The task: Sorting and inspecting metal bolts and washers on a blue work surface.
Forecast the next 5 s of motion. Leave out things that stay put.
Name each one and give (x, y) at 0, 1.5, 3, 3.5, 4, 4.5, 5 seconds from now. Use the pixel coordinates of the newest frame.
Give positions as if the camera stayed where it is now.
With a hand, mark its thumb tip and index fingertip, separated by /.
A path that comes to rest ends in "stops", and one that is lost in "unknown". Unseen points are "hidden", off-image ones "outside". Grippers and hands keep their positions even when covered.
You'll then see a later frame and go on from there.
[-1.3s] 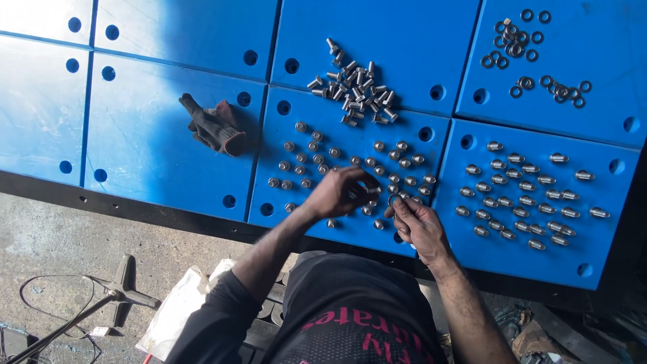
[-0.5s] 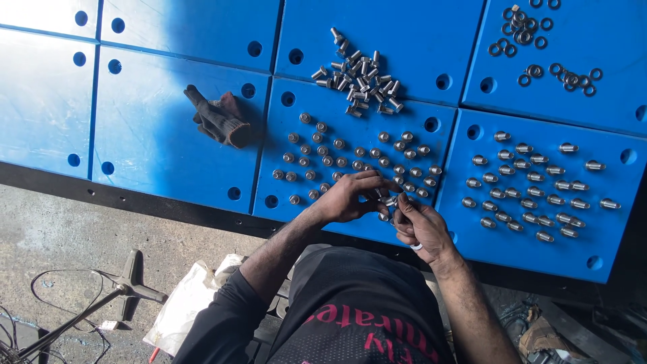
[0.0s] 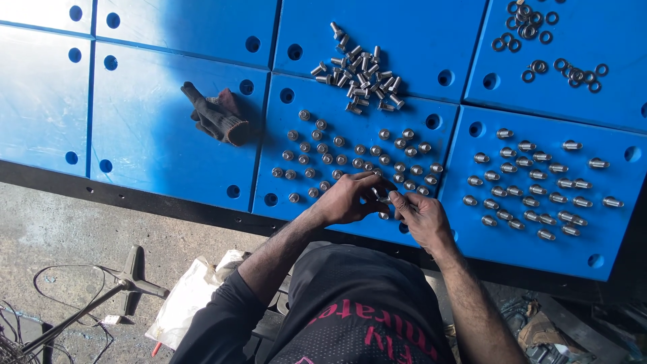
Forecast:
steel hex bolt: (378, 194) hidden (356, 131) stops
steel hex bolt: hidden hidden (386, 186) (370, 163) (356, 142) (344, 123) (344, 123)
steel hex bolt: hidden hidden hidden hidden hidden (375, 167) (396, 191)
small bunch of steel washers: (394, 200) (407, 196) (412, 191) (405, 207) (402, 195) (404, 191) (414, 194)
left hand: (384, 211)/(389, 188) (360, 137)/(361, 132) (383, 199)/(391, 177) (340, 118)/(337, 115) (354, 113)/(359, 100) (384, 178)/(384, 166) (394, 202)/(399, 174)
right hand: (393, 197)/(397, 218) (408, 190)/(403, 212) (415, 188)/(408, 210) (406, 193)/(396, 206) (407, 195)/(394, 196) (409, 188)/(401, 198) (413, 191)/(409, 211)

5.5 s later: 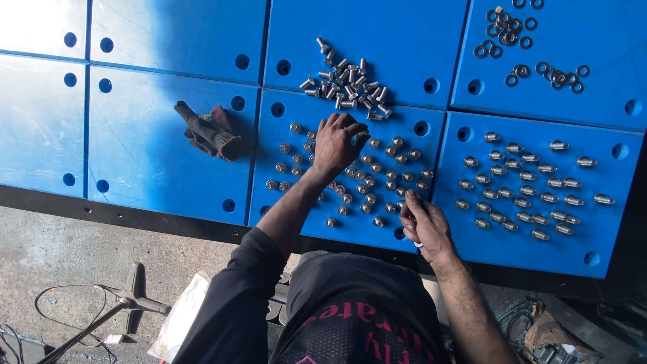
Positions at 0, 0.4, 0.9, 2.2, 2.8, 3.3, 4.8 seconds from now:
steel hex bolt: hidden hidden (375, 127) (353, 130) hidden hidden (351, 142)
steel hex bolt: hidden hidden hidden (382, 108) (378, 100) (368, 143) (357, 128)
small bunch of steel washers: (407, 202) (402, 211) (405, 199) (405, 202) (393, 198) (411, 203) (407, 196)
left hand: (367, 138)/(364, 130) (369, 145)/(364, 133) (374, 135)/(374, 126) (358, 131)/(357, 126) (381, 116)/(377, 117) (374, 140)/(375, 139) (393, 184)/(393, 184)
right hand: (411, 195)/(403, 215) (405, 206)/(392, 206) (407, 198)/(395, 214) (407, 194)/(398, 213) (396, 199)/(386, 199) (408, 197)/(401, 203) (407, 194)/(407, 201)

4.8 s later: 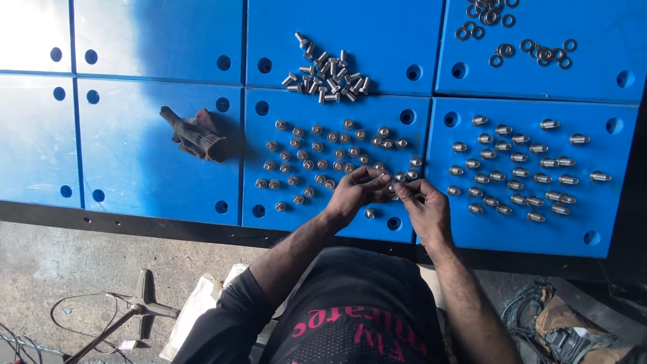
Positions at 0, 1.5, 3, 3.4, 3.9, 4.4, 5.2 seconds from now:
steel hex bolt: hidden hidden hidden (373, 144) (377, 185) (383, 196) (385, 196)
small bunch of steel washers: (398, 188) (411, 171) (431, 187) (412, 185) (399, 183) (392, 195) (397, 206)
left hand: (383, 177)/(385, 177) (333, 116)/(329, 95) (386, 160)/(387, 159) (381, 152)/(377, 150) (373, 186)/(377, 187) (377, 196)/(381, 192) (379, 196)/(380, 191)
right hand: (398, 186)/(399, 193) (399, 166)/(402, 165) (425, 181)/(419, 185) (421, 188)/(410, 184) (397, 183)/(396, 189) (394, 193)/(394, 193) (398, 214)/(404, 208)

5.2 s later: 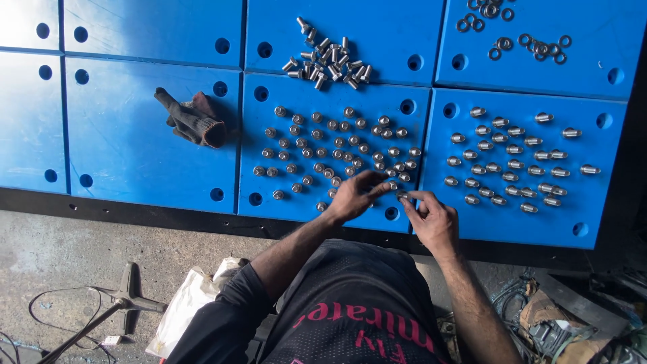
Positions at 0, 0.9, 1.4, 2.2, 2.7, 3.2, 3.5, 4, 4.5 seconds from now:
steel hex bolt: hidden (360, 136) (389, 182) (379, 202) (400, 193) (431, 189) stops
steel hex bolt: hidden hidden hidden hidden hidden hidden hidden (341, 89) (381, 175)
small bunch of steel washers: (403, 196) (421, 194) (416, 184) hidden hidden hidden hidden hidden hidden
left hand: (387, 185)/(387, 181) (360, 131)/(366, 131) (391, 182)/(393, 190) (372, 190)/(381, 197) (369, 189)/(380, 196) (352, 128)/(349, 125) (345, 84)/(334, 75) (351, 92)/(346, 83) (382, 175)/(386, 169)
right hand: (405, 204)/(411, 198) (450, 173)/(431, 193) (417, 180)/(411, 187) (384, 203)/(389, 202) (399, 202)/(407, 194) (457, 180)/(458, 186) (426, 183)/(417, 191) (401, 184)/(404, 171) (406, 176)/(410, 163)

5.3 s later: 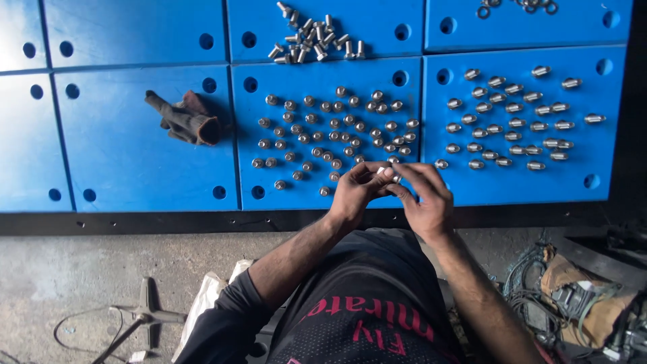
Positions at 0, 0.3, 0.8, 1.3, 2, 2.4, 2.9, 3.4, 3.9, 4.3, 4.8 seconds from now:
steel hex bolt: (387, 174) (382, 186) (429, 181) (468, 177) stops
handful of steel bolts: hidden hidden (298, 41) (298, 41) (313, 68) (309, 74) (307, 68) (294, 61) (385, 110) (402, 134) (402, 142)
handful of steel washers: hidden hidden hidden outside outside outside outside outside (444, 59) (463, 88) (463, 102)
steel hex bolt: hidden hidden hidden hidden hidden hidden hidden hidden (395, 85) (424, 113) (429, 123)
left hand: (388, 170)/(393, 166) (379, 188)/(389, 194) (398, 185)/(404, 195) (329, 45)/(305, 26) (328, 65)/(318, 51) (334, 75)/(320, 55) (321, 58)/(312, 58) (281, 42)/(294, 42) (401, 96)/(399, 101) (420, 128)/(414, 121) (422, 141)/(416, 127)
right hand: (388, 188)/(395, 164) (384, 205)/(384, 179) (454, 195)/(462, 196) (480, 137)/(492, 135) (424, 12)/outside (415, 12)/(429, 3) outside (453, 7)/(442, 20) (424, 96)/(417, 106) (439, 118)/(427, 120) (431, 124)/(420, 121)

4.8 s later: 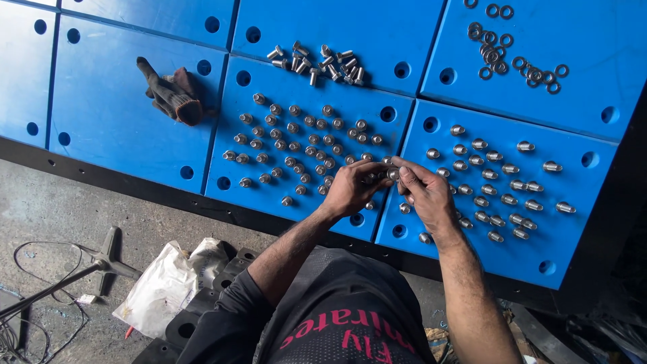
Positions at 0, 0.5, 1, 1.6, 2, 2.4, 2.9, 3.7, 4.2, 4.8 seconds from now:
handful of steel bolts: (371, 178) (360, 177) (363, 180) (369, 182) hidden hidden hidden hidden hidden (356, 166)
handful of steel washers: (402, 179) hidden hidden (416, 166) hidden hidden hidden hidden hidden (385, 127)
steel hex bolt: (392, 174) (403, 153) (415, 137) (419, 134) (419, 134) (419, 134) (419, 134) (419, 134) hidden hidden
steel hex bolt: hidden hidden hidden (388, 176) (382, 170) (373, 174) (374, 179) (371, 179) (380, 118) (375, 119)
left hand: (389, 184)/(389, 167) (382, 177)/(380, 166) (377, 181)/(382, 165) (386, 179)/(391, 176) (375, 175)/(383, 168) (371, 183)/(378, 172) (369, 189)/(375, 173) (375, 182)/(384, 165) (354, 168)/(361, 165) (372, 161)/(373, 154)
right hand: (401, 171)/(394, 163) (404, 161)/(407, 150) (419, 148)/(418, 142) (396, 169)/(398, 172) (383, 177)/(389, 163) (377, 179)/(377, 168) (375, 191)/(369, 169) (380, 186)/(375, 170) (375, 127)/(384, 118) (405, 142)/(396, 137)

